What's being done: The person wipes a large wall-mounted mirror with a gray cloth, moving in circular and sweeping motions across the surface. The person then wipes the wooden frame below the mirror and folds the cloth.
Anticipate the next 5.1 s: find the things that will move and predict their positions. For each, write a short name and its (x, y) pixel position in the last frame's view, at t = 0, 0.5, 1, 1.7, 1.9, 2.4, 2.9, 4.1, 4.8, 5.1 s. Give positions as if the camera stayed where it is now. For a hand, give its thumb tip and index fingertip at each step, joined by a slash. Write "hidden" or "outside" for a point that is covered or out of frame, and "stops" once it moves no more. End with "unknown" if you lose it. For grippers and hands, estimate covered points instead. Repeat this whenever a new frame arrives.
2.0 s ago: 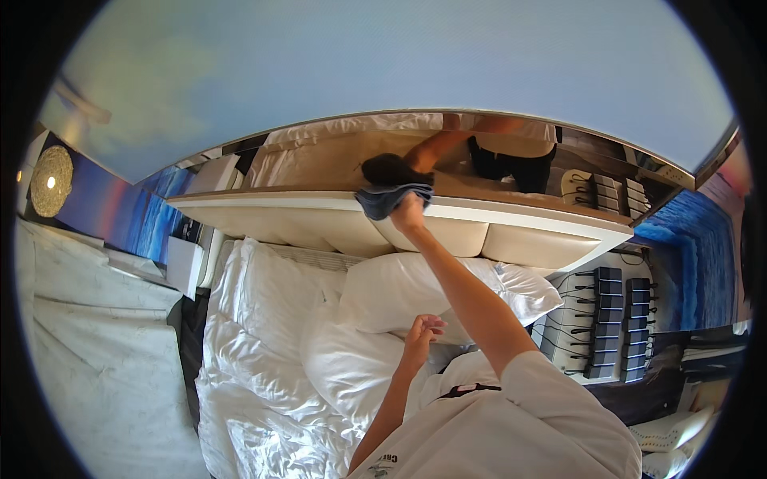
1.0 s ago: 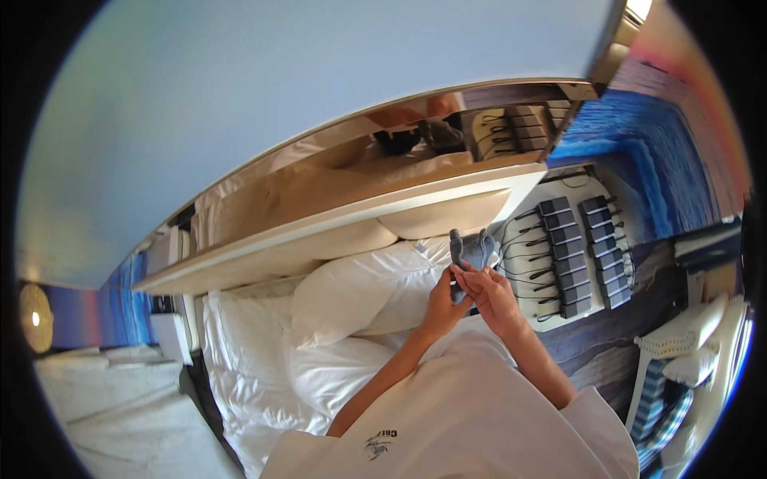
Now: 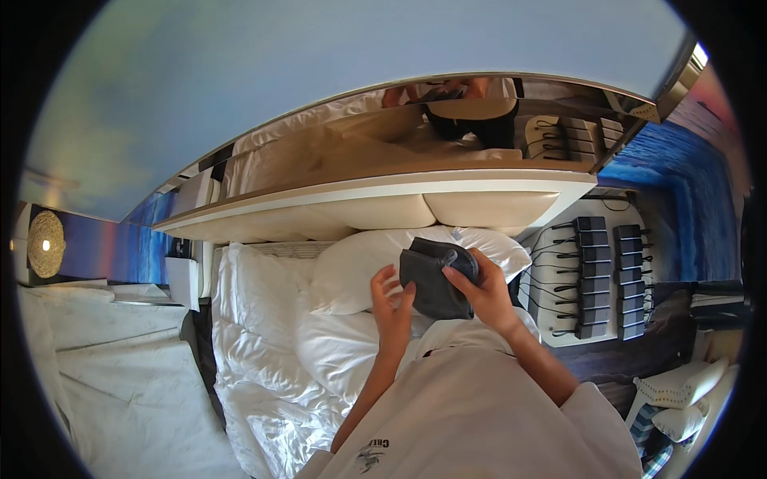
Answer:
gray cloth: (439, 278) (442, 277) (434, 256) (424, 278) (429, 278) (432, 294) (447, 337) (355, 313) (345, 313) (370, 288)
left hand: (410, 284)/(395, 269) (433, 272)/(428, 270) (435, 269)/(427, 253) (414, 281)/(402, 262) (420, 288)/(413, 270) (434, 310)/(433, 291) (429, 360)/(434, 342) (296, 328)/(296, 321) (298, 310)/(295, 295) (315, 300)/(311, 285)
right hand: (448, 272)/(453, 265) (451, 283)/(447, 261) (447, 283)/(442, 253) (439, 283)/(434, 267) (435, 290)/(437, 281) (448, 289)/(451, 280) (465, 309)/(451, 299) (430, 318)/(427, 310) (432, 304)/(426, 289) (440, 294)/(440, 277)

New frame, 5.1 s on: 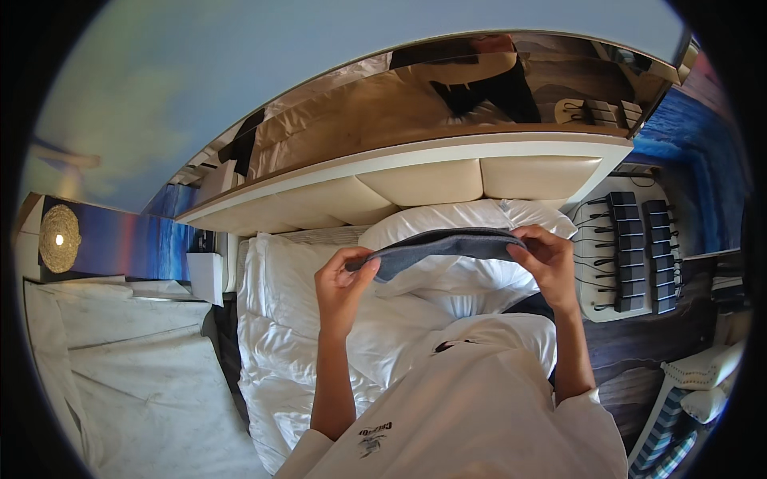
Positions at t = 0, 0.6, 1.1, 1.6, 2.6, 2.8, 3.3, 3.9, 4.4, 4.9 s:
gray cloth: (441, 247) (457, 272) (457, 271) (455, 273) (492, 243) (513, 256) (524, 255) (549, 235) (575, 247) (576, 267)
left hand: (379, 263)/(374, 249) (421, 276)/(421, 275) (451, 280)/(447, 277) (445, 274)/(447, 273) (446, 249)/(436, 234) (458, 259)/(446, 241) (507, 280)/(500, 252) (485, 285)/(487, 278) (486, 280)/(491, 279) (476, 274)/(483, 273)
right hand: (510, 250)/(510, 233) (494, 251)/(498, 242) (475, 275)/(478, 261) (455, 287)/(456, 261) (516, 232)/(490, 232) (523, 239)/(519, 244) (553, 236)/(527, 233) (575, 223)/(548, 209) (584, 241)/(578, 233) (594, 255)/(597, 245)

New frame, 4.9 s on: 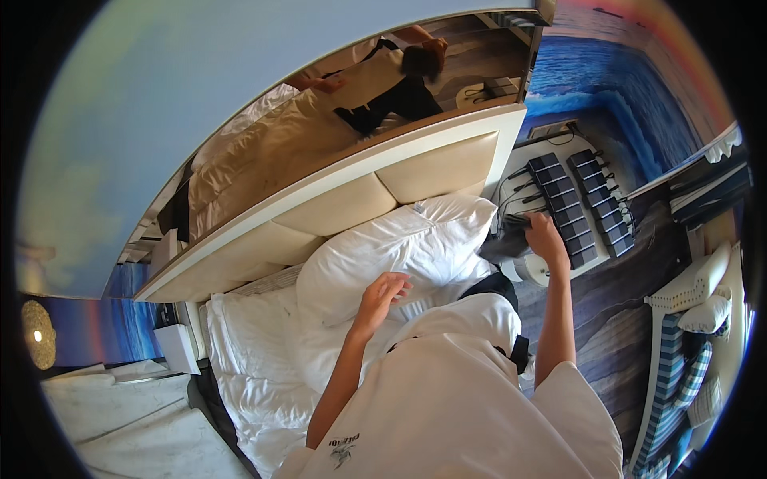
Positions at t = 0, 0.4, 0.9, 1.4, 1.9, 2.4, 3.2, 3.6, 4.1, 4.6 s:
gray cloth: (506, 244) (463, 225) (444, 228) (458, 200) (440, 214) (437, 219) (442, 228) (433, 234) (426, 241) (421, 249)
left hand: (400, 282)/(408, 279) (418, 263)/(411, 233) (416, 247)/(416, 257) (395, 250)/(401, 247) (416, 256)/(398, 225) (407, 234)/(396, 212) (406, 242)/(405, 228) (391, 246)/(397, 248) (381, 253)/(396, 259) (389, 258)/(379, 259)
right hand: (520, 227)/(522, 216) (491, 223)/(477, 219) (474, 210)/(438, 212) (461, 204)/(447, 196) (472, 193)/(447, 191) (468, 199)/(444, 195) (482, 207)/(444, 206) (467, 213)/(439, 210) (463, 207)/(425, 216) (455, 215)/(421, 225)

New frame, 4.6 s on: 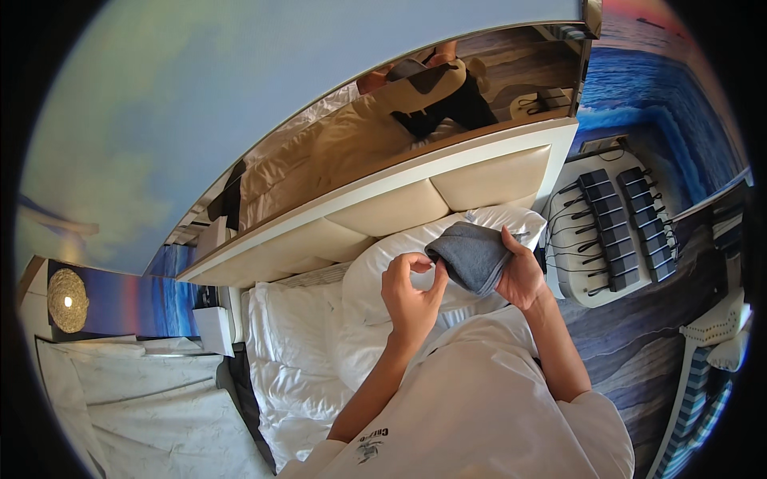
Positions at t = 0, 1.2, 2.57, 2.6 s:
gray cloth: (470, 256) (473, 250) (441, 252) (438, 252)
left hand: (438, 262)/(428, 263) (444, 260)/(437, 251) (415, 254)/(408, 246) (413, 253)/(405, 245)
right hand: (505, 225)/(472, 233) (510, 225)/(482, 224) (473, 245)/(465, 230) (469, 248)/(462, 231)

